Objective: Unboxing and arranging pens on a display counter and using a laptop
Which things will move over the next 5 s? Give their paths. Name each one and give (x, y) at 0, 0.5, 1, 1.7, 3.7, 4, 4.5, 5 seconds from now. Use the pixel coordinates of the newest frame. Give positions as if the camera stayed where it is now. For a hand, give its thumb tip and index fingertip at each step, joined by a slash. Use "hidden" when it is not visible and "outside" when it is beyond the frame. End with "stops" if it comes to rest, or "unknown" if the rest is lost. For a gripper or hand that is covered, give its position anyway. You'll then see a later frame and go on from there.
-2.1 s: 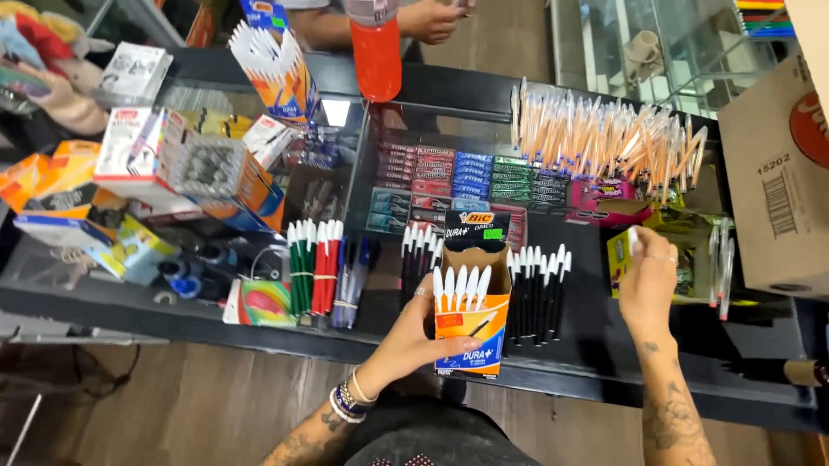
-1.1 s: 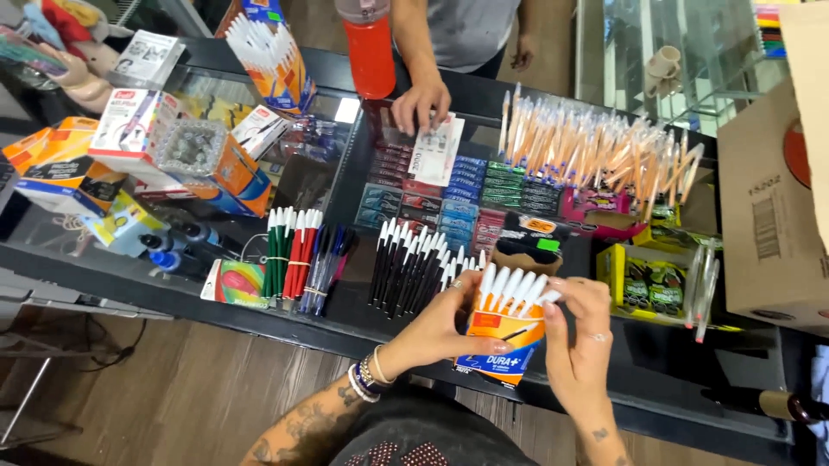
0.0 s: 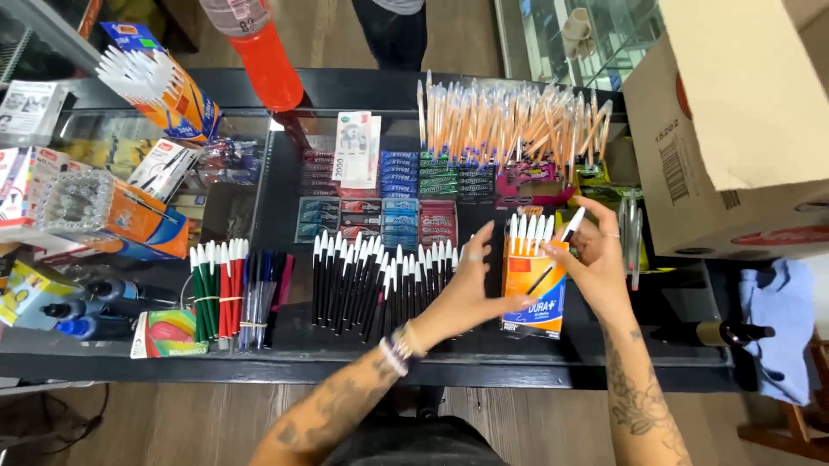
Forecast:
black pen with white cap: (569, 229) (594, 250) (581, 262) (584, 272) hidden hidden hidden hidden
left hand: (533, 311)/(492, 226) (555, 299)/(534, 239) (555, 294)/(534, 231) (561, 295)/(536, 244) unknown
right hand: (545, 250)/(579, 198) (592, 242)/(610, 218) (573, 266)/(588, 234) (578, 282)/(574, 242) outside outside outside outside

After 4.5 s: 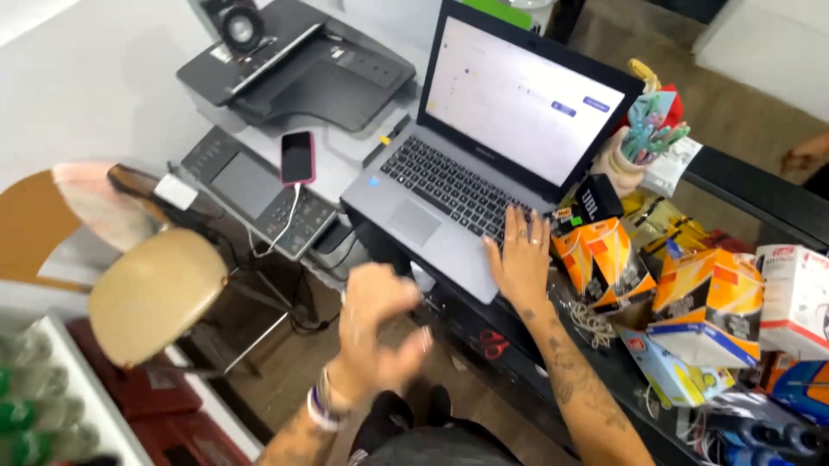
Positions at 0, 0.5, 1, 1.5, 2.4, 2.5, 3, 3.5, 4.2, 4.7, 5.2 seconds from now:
left hand: (433, 348)/(421, 305) (416, 211)/(415, 178) (416, 206)/(417, 175) (411, 200)/(420, 169) (484, 289)/(474, 301) (538, 356)/(521, 369) outside outside outside outside outside
right hand: (484, 240)/(513, 209) (480, 246)/(515, 210) (420, 203)/(440, 176) (435, 222)/(464, 197) outside outside outside outside outside outside outside

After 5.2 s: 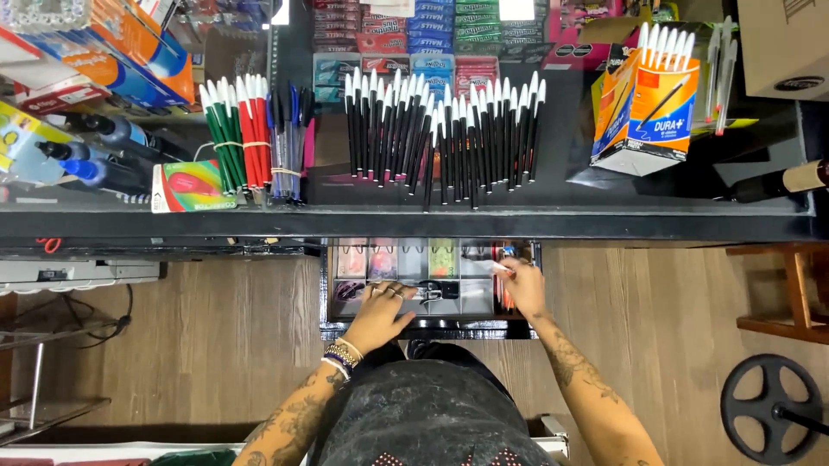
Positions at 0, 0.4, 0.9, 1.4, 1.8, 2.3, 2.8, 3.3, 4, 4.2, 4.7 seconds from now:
bunch of purple banknotes: (382, 260) (382, 260) (382, 260) (382, 260) (382, 260) (382, 260) (382, 260) (382, 260) (400, 270) (405, 274) (410, 284)
left hand: (416, 317)/(407, 301) (419, 316)/(415, 295) (414, 327)/(416, 315) (403, 320)/(395, 314) (386, 289)/(384, 289) (396, 292)/(390, 290) (395, 291)/(389, 290) (379, 279)/(378, 267) (385, 271)/(388, 250) (390, 276)/(392, 254) (385, 282)/(386, 255)
right hand: (493, 271)/(494, 267) (464, 286)/(469, 261) (441, 287)/(442, 273) (454, 273)/(449, 271) (451, 289)/(440, 267) (421, 283)/(423, 281) (398, 266)/(409, 268) (391, 258)/(392, 247) (411, 265)/(405, 249) (412, 260)/(412, 239) (424, 291)/(429, 263)

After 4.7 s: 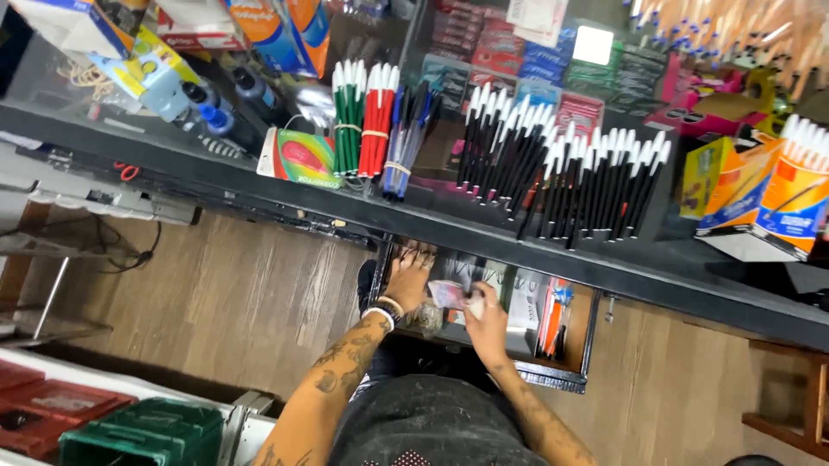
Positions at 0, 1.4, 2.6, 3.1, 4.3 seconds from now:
bunch of purple banknotes: (452, 296) (490, 307) (499, 320) (500, 318) (559, 358)
single purple banknote: hidden (450, 319) (434, 291) (438, 296) (427, 291)
left hand: (423, 287)/(429, 261) (475, 312)/(462, 295) (454, 291)/(451, 282) (459, 290)/(450, 282) (485, 326)/(488, 320)
right hand: (464, 307)/(476, 281) (501, 300)/(507, 293) (490, 304)/(493, 302) (498, 313)/(509, 301) (561, 353)/(566, 339)

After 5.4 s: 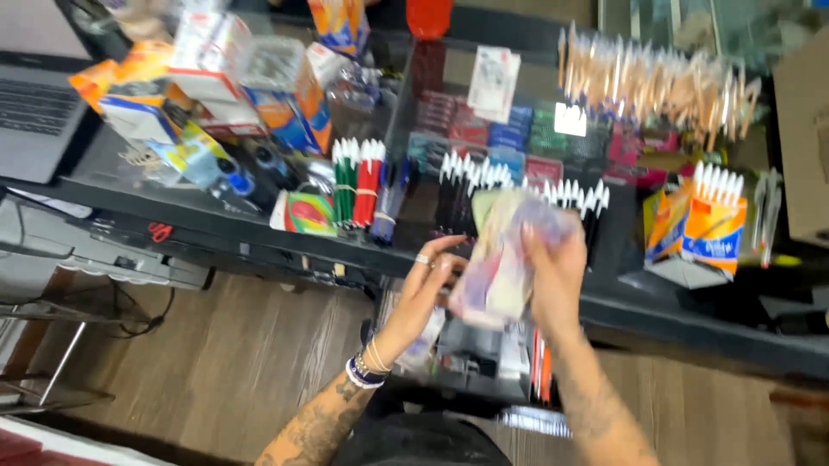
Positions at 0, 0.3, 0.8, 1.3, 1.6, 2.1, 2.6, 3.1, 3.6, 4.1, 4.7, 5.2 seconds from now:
black cash drawer: (473, 356) (473, 356) (473, 356) (473, 356) (473, 356) (473, 356) (473, 356) (473, 356) (477, 352) (430, 323) hidden hidden
white and pink 2000 banknote: (494, 83) (494, 83) (494, 83) (528, 111) (487, 188) (527, 396) (525, 368) (522, 366) (519, 354) hidden hidden hidden
bunch of purple banknotes: (508, 256) (486, 78) (426, 63) (399, 58) outside hidden hidden hidden hidden hidden hidden hidden
green banknote: (487, 210) (466, 22) (408, 24) (396, 10) hidden hidden hidden hidden hidden hidden hidden hidden
left hand: (447, 262)/(460, 242) (450, 191)/(448, 171) (515, 110)/(499, 98) (496, 163)/(490, 170) (470, 210)/(461, 215) (490, 376)/(497, 366) (522, 341)/(522, 330) (517, 352)/(513, 348) (441, 402)/(451, 426) (429, 320)/(425, 323) (191, 336)/(221, 333) outside
right hand: (520, 228)/(537, 213) (495, 49)/(510, 37) (442, 33)/(452, 26) (411, 24)/(422, 17) (410, 21)/(432, 12) (524, 379)/(528, 370) (529, 364)/(544, 355) (530, 351)/(541, 347) (487, 407)/(474, 401) (457, 337)/(442, 326) (196, 320)/(186, 302) (19, 156)/(37, 119)

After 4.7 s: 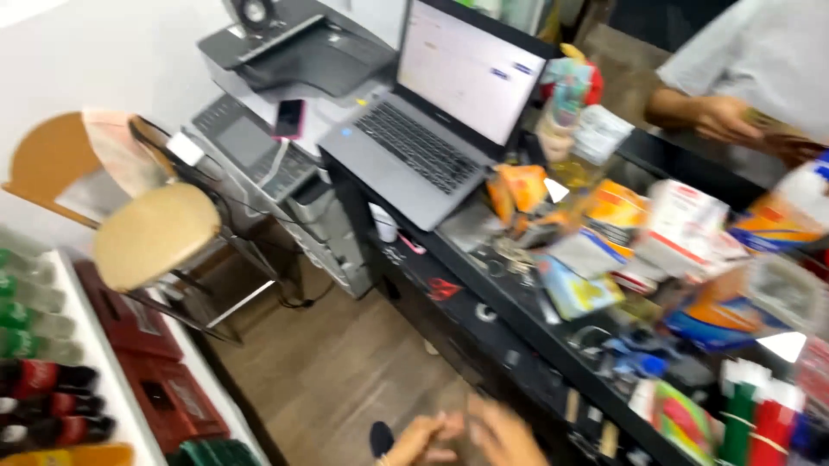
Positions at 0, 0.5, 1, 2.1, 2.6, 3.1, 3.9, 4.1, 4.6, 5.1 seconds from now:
left hand: (447, 412)/(461, 419) (346, 193)/(356, 177) (357, 135)/(354, 112) (390, 128)/(399, 109) (364, 125)/(371, 101) (349, 140)/(362, 127) (331, 132)/(348, 117) (325, 128)/(347, 123) (339, 154)/(352, 133) (350, 180)/(357, 151)
right hand: (481, 415)/(476, 388) (420, 188)/(449, 167) (435, 169)/(474, 153) (394, 154)/(427, 137) (363, 174)/(388, 139) (361, 175)/(379, 137) (365, 177)/(377, 138) (364, 174)/(378, 138) (362, 173)/(375, 136) (362, 170)/(376, 151)

